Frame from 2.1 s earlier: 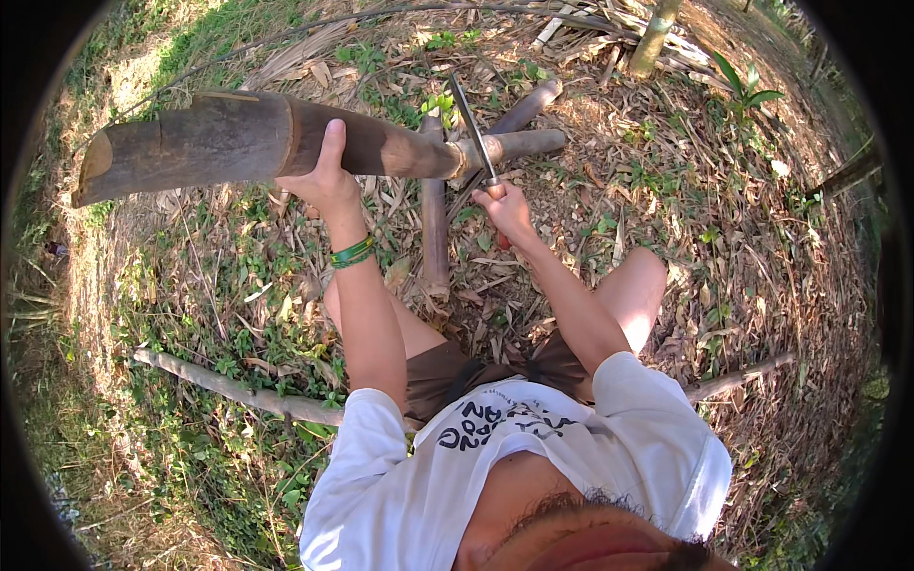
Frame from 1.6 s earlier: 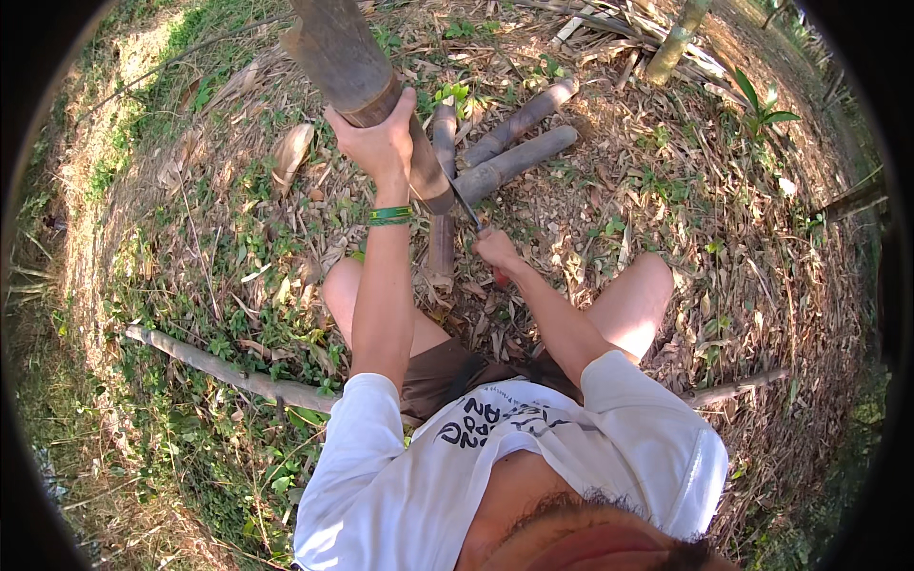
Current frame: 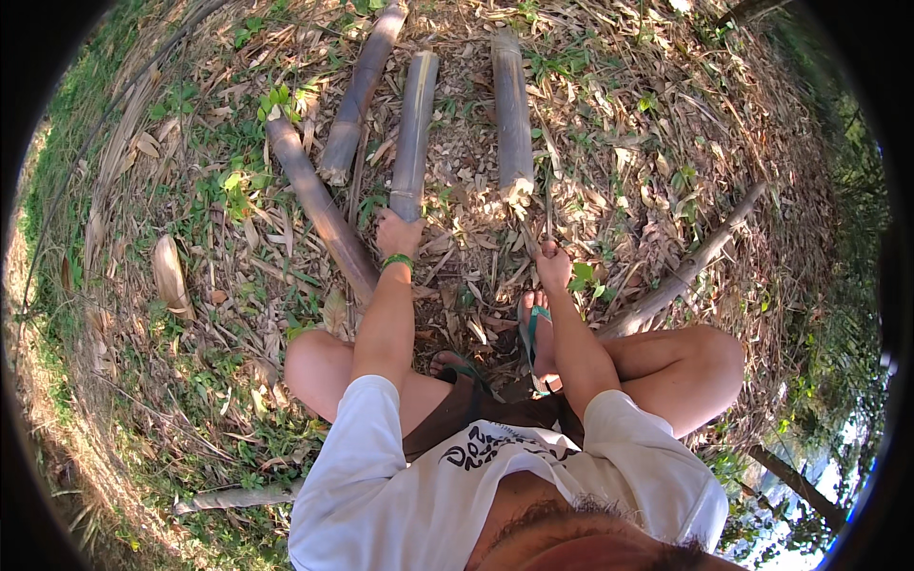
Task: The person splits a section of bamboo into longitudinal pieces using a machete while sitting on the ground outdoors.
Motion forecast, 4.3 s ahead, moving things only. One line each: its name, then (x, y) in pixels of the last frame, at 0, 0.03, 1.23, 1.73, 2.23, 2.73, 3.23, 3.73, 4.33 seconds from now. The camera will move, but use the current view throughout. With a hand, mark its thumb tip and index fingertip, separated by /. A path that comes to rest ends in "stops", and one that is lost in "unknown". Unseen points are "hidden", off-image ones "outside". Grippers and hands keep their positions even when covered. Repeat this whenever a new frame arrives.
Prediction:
long brown bamboo section: (320, 204) (320, 204) (320, 204) (316, 223) (326, 137) (406, 125) (382, 81) stops
grey bamboo section with pale interior: (413, 140) (412, 140) (457, 147) (457, 147) (457, 147) (457, 147) (457, 147) (443, 168) (415, 143)
left hand: (426, 220)/(388, 214) (428, 219)/(392, 216) (425, 207)/(369, 216) (347, 256)/(332, 271) (348, 238)/(315, 232) (376, 217)/(352, 190) (459, 157)/(413, 149) (476, 220)/(468, 215) (466, 220)/(424, 214)

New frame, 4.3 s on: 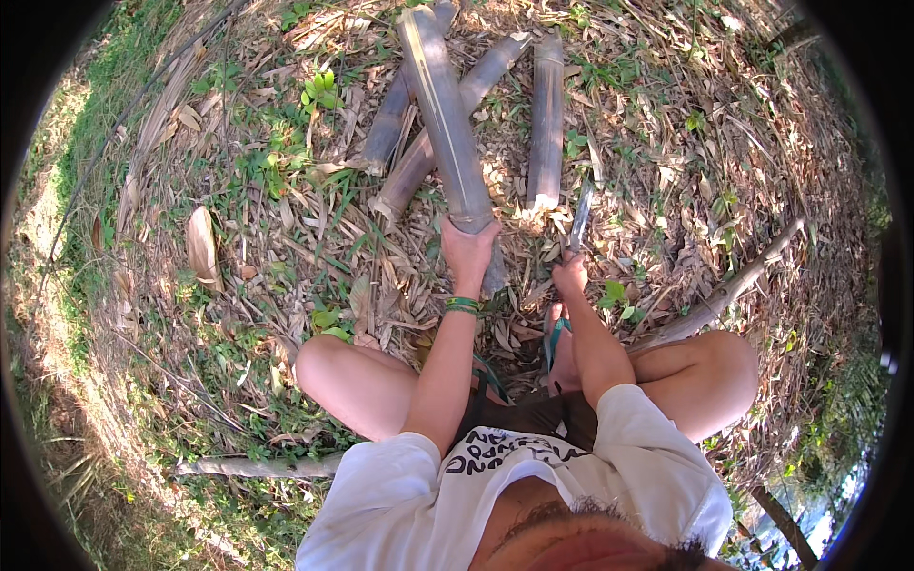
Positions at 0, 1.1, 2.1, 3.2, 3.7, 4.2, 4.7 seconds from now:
machete with wooden handle: (580, 224) (581, 226) (577, 226) (579, 229) (584, 193) (398, 125) (434, 128)
long brown bamboo section: (424, 150) (394, 108) (381, 116) stops
short brown bamboo section: (398, 93) (358, 82) stops
grey bamboo section with pale interior: (453, 143) (512, 165) (456, 160) (496, 124) (410, 159) (415, 150) (446, 141)
left hand: (498, 226)/(456, 216) (317, 171)/(314, 153) (398, 241)/(390, 193) (527, 169)/(487, 172) (460, 191)/(433, 198) (469, 208)/(442, 210) (487, 218)/(455, 222)
right hand: (554, 265)/(572, 257) (553, 268)/(575, 262) (551, 265)/(572, 261) (552, 267)/(573, 260) (559, 231)/(575, 237) (418, 178)/(429, 175) (446, 178)/(456, 185)

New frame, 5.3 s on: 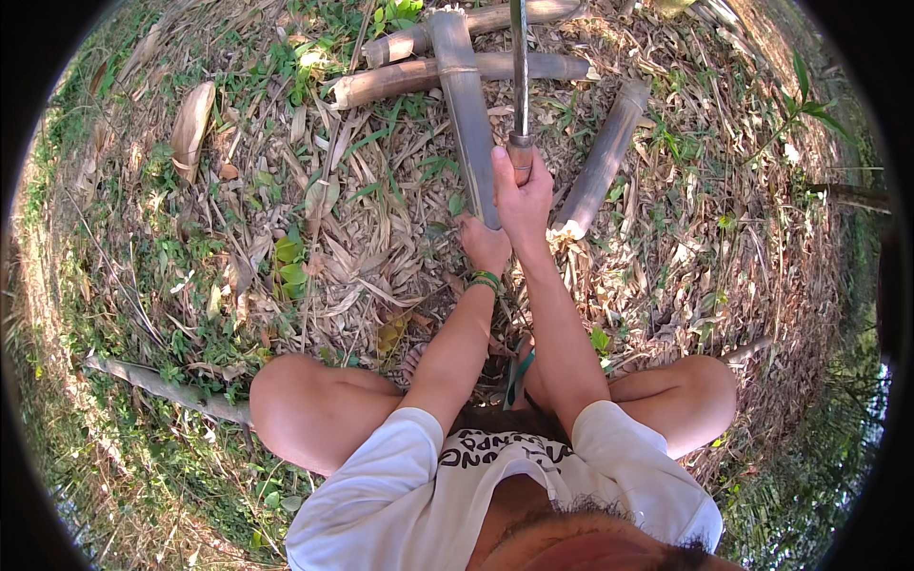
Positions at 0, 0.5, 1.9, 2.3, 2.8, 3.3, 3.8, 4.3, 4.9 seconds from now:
machete with wooden handle: (520, 93) (691, 10) (502, 122) (517, 118) (551, 115) (542, 121) (534, 111) (523, 107) (504, 103)
grey bamboo section with pale interior: (470, 126) (477, 124) (480, 117) (493, 124) (480, 122) (508, 122) (502, 123) (460, 131) (482, 121)
left hand: (508, 221)/(472, 216) (513, 221)/(477, 216) (514, 228)/(477, 211) (513, 227)/(467, 205) (514, 221)/(466, 188) (521, 215)/(478, 187) (517, 218)/(481, 201) stops
right hand: (494, 155)/(497, 169) (600, 27)/(600, 71) (492, 164)/(497, 177) (495, 168)/(507, 172) (516, 170)/(526, 181) (521, 182)/(533, 185) (521, 177)/(531, 177) (509, 174)/(517, 180) (498, 165)/(510, 167)

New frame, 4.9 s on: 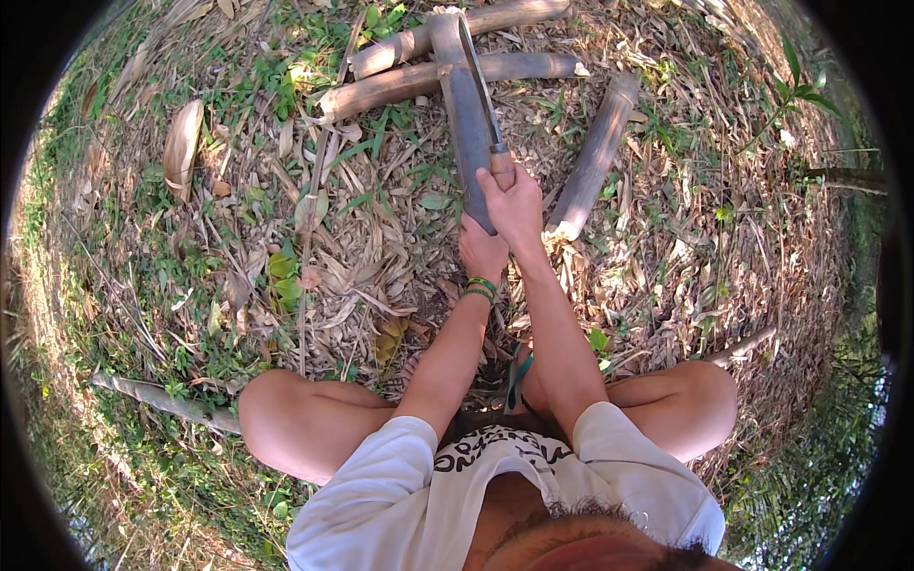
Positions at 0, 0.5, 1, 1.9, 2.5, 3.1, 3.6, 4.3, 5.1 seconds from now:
machete with wooden handle: (486, 107) (491, 62) (478, 112) (490, 112) (456, 138) (488, 102) (488, 114) (494, 106) (488, 133)
grey bamboo section with pale interior: (467, 126) (466, 125) (471, 120) (477, 121) (468, 123) (473, 124) (476, 121) (474, 138) (473, 147)
left hand: (503, 223)/(468, 212) (504, 219)/(473, 214) (510, 222)/(483, 218) (511, 224)/(476, 211) (499, 215)/(478, 206) (510, 216)/(478, 206) (515, 220)/(479, 209) (515, 217)/(472, 212) (462, 202)/(443, 203)
right hand: (483, 171)/(496, 172) (492, 131)/(508, 144) (475, 156)/(491, 160) (486, 153)/(497, 178) (463, 178)/(485, 182) (487, 149)/(500, 158) (484, 164)/(494, 180) (520, 159)/(512, 145) (480, 175)/(489, 182)

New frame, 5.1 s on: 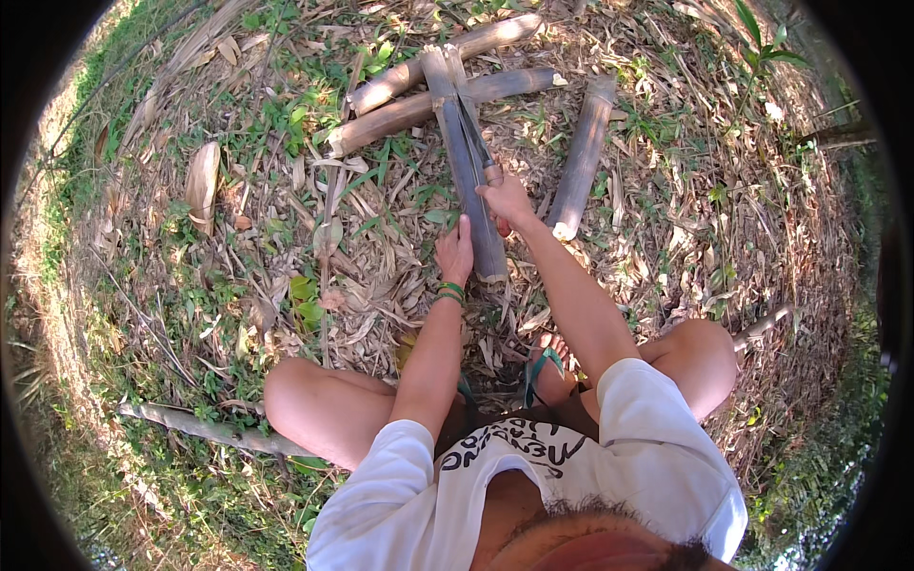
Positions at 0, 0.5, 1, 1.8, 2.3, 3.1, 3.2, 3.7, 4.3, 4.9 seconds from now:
machete with wooden handle: (480, 150) (482, 197) (520, 203) (502, 232) (502, 232) (502, 232) (502, 232) (516, 200) (506, 173) (441, 238)
grey bamboo section with pale interior: (467, 164) (467, 161) (471, 167) (412, 163) (340, 201) (324, 253) (322, 255) (316, 243) (305, 189) (284, 253)
bamboo half with pale interior: hidden hidden hidden hidden (521, 233) (557, 191) (540, 165) (480, 161) stops
left hand: (463, 216)/(448, 219) (429, 68)/(417, 91) (452, 69)/(426, 79) (401, 210)/(371, 129) (306, 208)/(279, 179) (220, 280)/(211, 271) (215, 290)/(213, 284) (212, 269)/(212, 264) (278, 148)/(249, 116) (251, 252)/(210, 205)
right hand: (476, 189)/(486, 195) (486, 242)/(495, 244) (515, 239)/(529, 242) (403, 197)/(438, 136) (578, 272)/(594, 230) (686, 161)/(684, 143) (657, 106)/(656, 86) (507, 243)/(520, 225) (493, 211)/(491, 234) (456, 263)/(460, 286)

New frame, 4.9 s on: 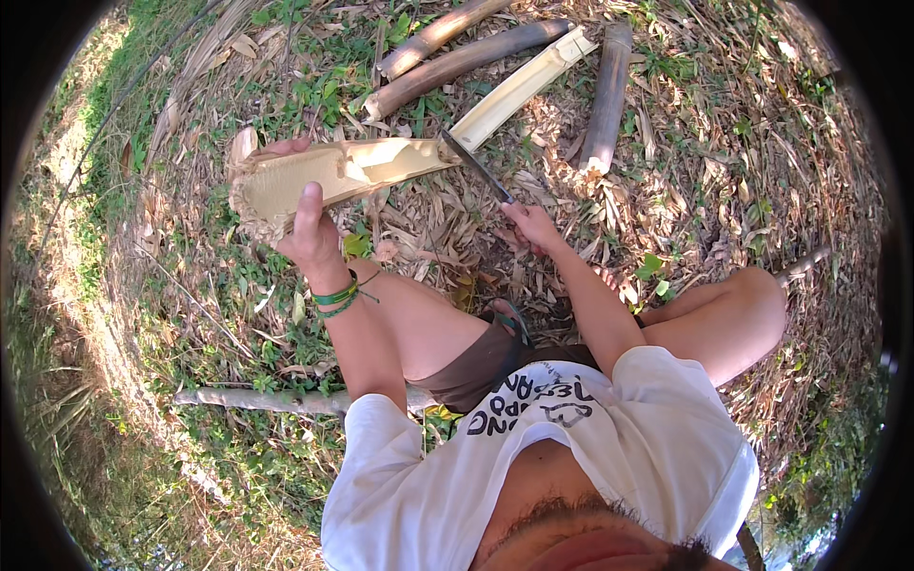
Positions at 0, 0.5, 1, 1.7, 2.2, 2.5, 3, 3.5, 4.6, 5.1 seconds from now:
machete with wooden handle: (487, 178) (466, 117) (515, 156) (527, 40) (488, 89) (487, 110) (488, 135) (503, 161) (516, 136) (536, 129)
grey bamboo section with pale interior: (354, 168) (383, 205) (312, 197) (475, 88) (472, 110) (475, 137) (475, 137) (475, 137) (475, 137) (503, 148)
left hand: (318, 180)/(274, 148) (394, 206)/(318, 201) (274, 227)/(218, 156) (465, 109)/(434, 88) (474, 138)/(444, 97) unknown
right hand: (503, 202)/(509, 225) (477, 176)/(491, 190) (522, 173)/(536, 201) (560, 163)/(568, 177) (527, 207)/(545, 218) (528, 228)/(550, 230) (534, 248)/(563, 248) (537, 244)/(565, 249) (552, 234)/(576, 235) (578, 245)/(604, 245)

